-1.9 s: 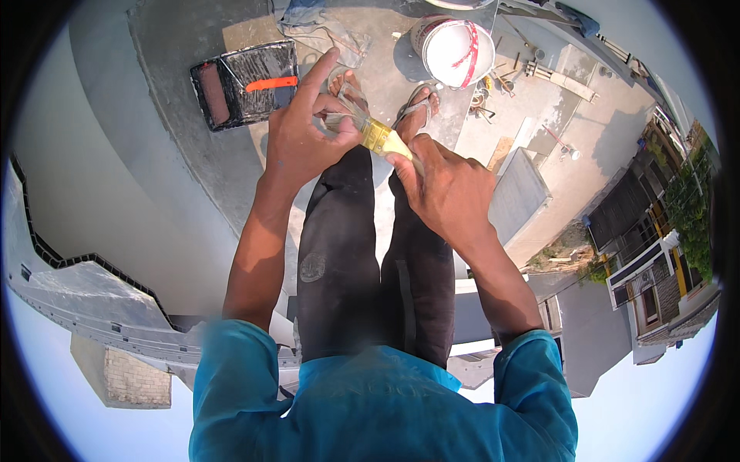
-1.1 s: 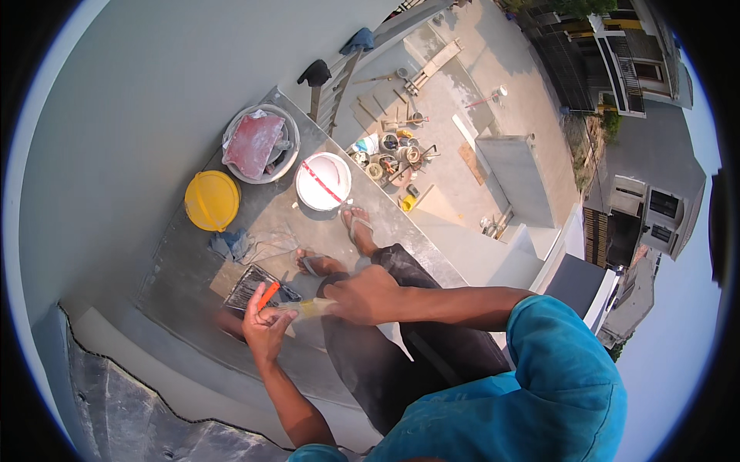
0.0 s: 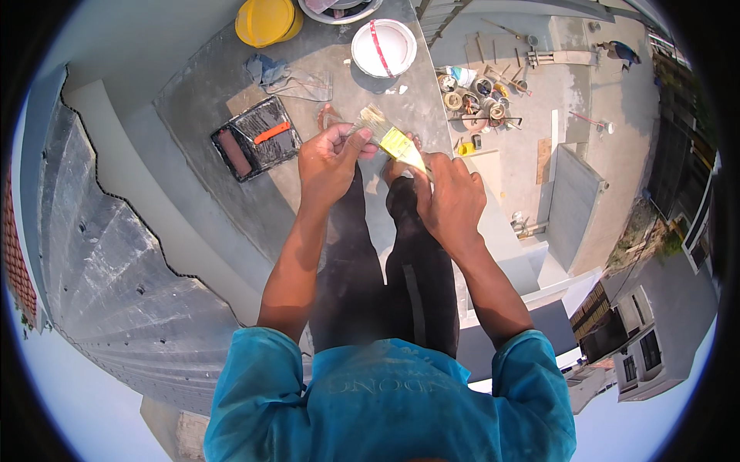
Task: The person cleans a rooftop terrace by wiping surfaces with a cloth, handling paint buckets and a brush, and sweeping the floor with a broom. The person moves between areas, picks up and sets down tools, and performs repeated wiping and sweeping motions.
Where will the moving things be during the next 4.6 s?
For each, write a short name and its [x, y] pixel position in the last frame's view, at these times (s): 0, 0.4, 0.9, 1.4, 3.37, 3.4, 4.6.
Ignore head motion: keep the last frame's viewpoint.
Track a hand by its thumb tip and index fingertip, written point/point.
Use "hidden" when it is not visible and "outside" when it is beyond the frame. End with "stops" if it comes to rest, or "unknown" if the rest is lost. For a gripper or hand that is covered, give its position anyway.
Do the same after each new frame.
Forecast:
paintbrush with yellow band: [395, 143] [372, 140] [340, 156] [331, 168] [335, 188] [333, 188] [369, 198]
left hand: [368, 129]/[366, 131] [359, 130]/[357, 114] [344, 145]/[346, 132] [342, 166]/[346, 146] [336, 168]/[348, 163] [337, 167]/[348, 162] [364, 179]/[374, 174]
right hand: [418, 173]/[427, 161] [381, 171]/[390, 165] [362, 151]/[365, 143] [350, 153]/[356, 147] [350, 168]/[356, 165] [350, 168]/[356, 165] [375, 179]/[377, 165]

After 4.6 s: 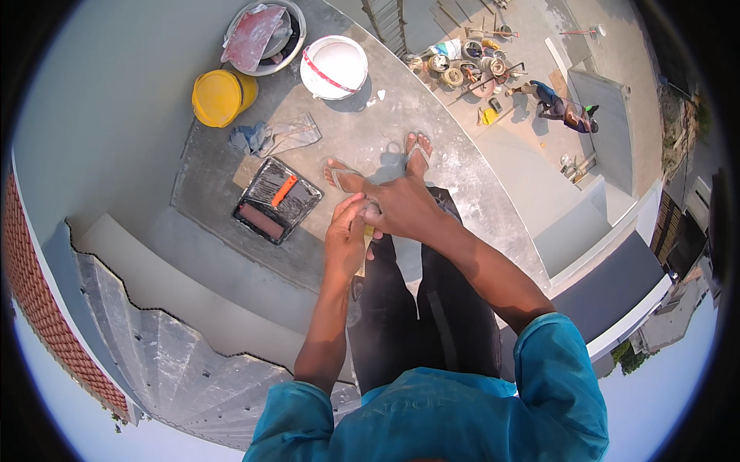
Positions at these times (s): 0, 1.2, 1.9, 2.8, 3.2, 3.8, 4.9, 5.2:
paintbrush with yellow band: [367, 234] [213, 95] stops
left hand: [361, 213]/[371, 202] [199, 103]/[201, 105] [225, 137]/[223, 137] [382, 279]/[343, 246] [411, 281]/[400, 244] [406, 210]/[401, 187] [420, 151]/[409, 150] [423, 147]/[423, 142]
right hand: [369, 210]/[368, 194] [440, 204]/[448, 207] [436, 256]/[444, 242] [462, 261]/[468, 243] [470, 272]/[469, 254] [484, 162]/[485, 157] [528, 87]/[529, 87] [519, 92]/[523, 88]

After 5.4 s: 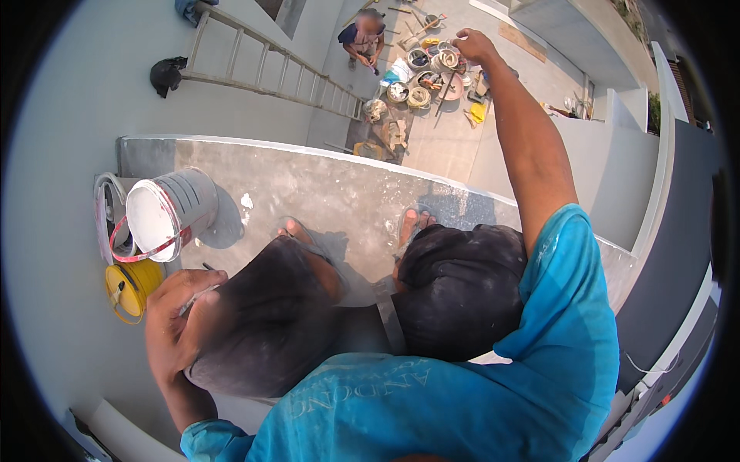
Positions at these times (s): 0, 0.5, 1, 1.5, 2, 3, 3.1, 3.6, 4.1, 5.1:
left hand: [212, 298]/[217, 279] [214, 246]/[214, 223] [234, 120]/[246, 82] [275, 92]/[220, 38] [138, 17]/[154, 5] [245, 264]/[243, 246] [243, 248]/[242, 231] [255, 99]/[257, 82] [228, 97]/[188, 107] unknown
right hand: [448, 43]/[455, 38] [462, 54]/[470, 45] [508, 61]/[519, 46] [445, 113]/[493, 65] [212, 116]/[211, 94] [453, 107]/[453, 103] [465, 101]/[467, 97] [503, 92]/[509, 87] [388, 84]/[410, 21] unknown

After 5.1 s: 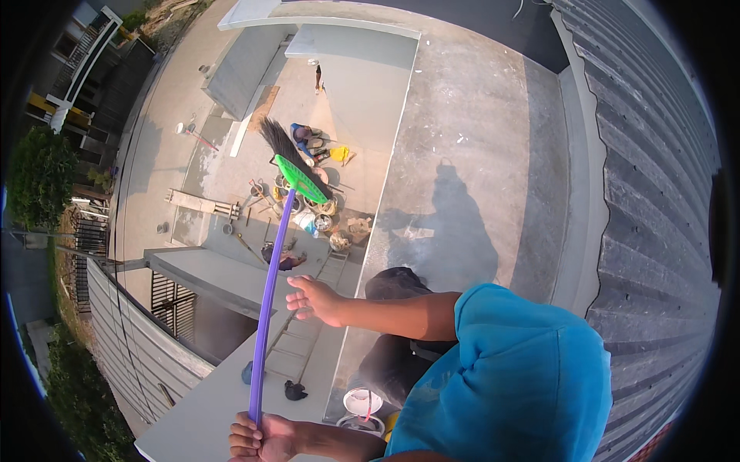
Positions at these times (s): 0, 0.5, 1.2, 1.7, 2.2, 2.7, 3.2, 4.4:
broom with purple handle and green head: [273, 271] [487, 168] [529, 104] [531, 83] [520, 54] [515, 51] [518, 51] [540, 53]
left hand: [233, 461]/[260, 450] [431, 278]/[428, 269] [493, 88]/[487, 98] [483, 23]/[481, 33] [455, 37]/[452, 46] [457, 23]/[453, 30] [435, 13]/[431, 18] [435, 9]/[428, 14]
right hand: [286, 290]/[287, 278] [493, 176]/[494, 175] [541, 88]/[538, 90] [543, 70]/[540, 68] [540, 43]/[534, 39] [527, 39]/[526, 43] [526, 37]/[526, 41] [540, 54]/[539, 62]

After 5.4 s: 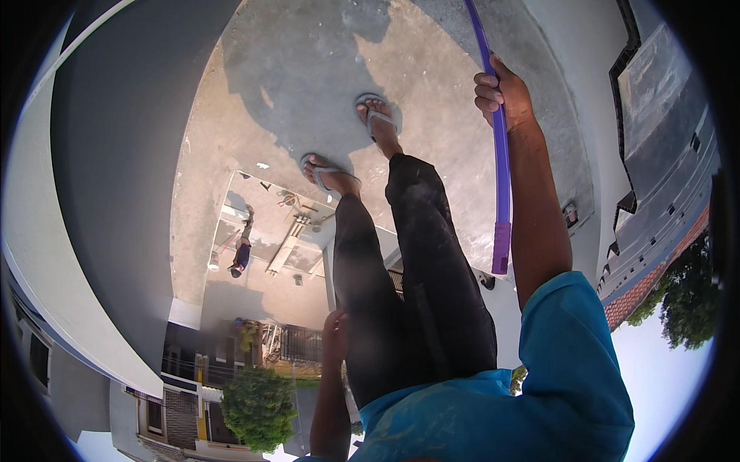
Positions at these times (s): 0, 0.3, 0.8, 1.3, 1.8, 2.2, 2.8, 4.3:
broom with purple handle and green head: [490, 75] [481, 85] [458, 81] [387, 93] [293, 271] [313, 190] [342, 143] [346, 165]
left hand: [344, 316]/[343, 310] [343, 316]/[341, 310] [342, 313]/[339, 307] [348, 311]/[346, 304] [354, 308]/[352, 300] [360, 306]/[358, 300] [347, 304]/[347, 296] [343, 299]/[343, 293]
right hand: [491, 60]/[478, 53] [487, 73]/[476, 65] [459, 77]/[448, 62] [400, 128]/[397, 103] [371, 309]/[356, 276] [354, 224]/[347, 198] [375, 183]/[362, 153] [383, 199]/[369, 169]

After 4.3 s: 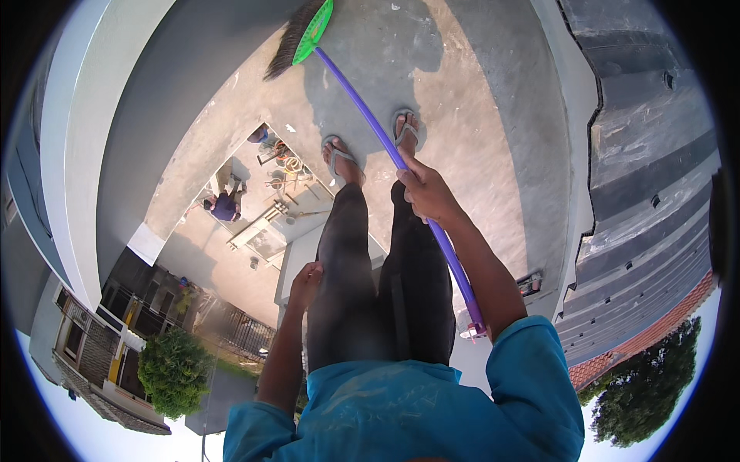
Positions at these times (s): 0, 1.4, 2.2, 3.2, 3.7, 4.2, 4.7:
broom with purple handle and green head: [387, 144] [452, 182] [477, 74] [431, 136] [476, 199] [504, 183] [498, 160]
left hand: [319, 269]/[320, 265] [300, 259]/[304, 257] [307, 248]/[311, 246] [300, 251]/[304, 249] [291, 250]/[294, 247] [303, 237]/[304, 236] [315, 234]/[315, 231]
right hand: [406, 181]/[401, 156] [455, 216]/[456, 197] [470, 77]/[473, 67] [439, 171]/[439, 149] [476, 233]/[478, 210] [509, 187]/[501, 180] [503, 163]/[493, 153]

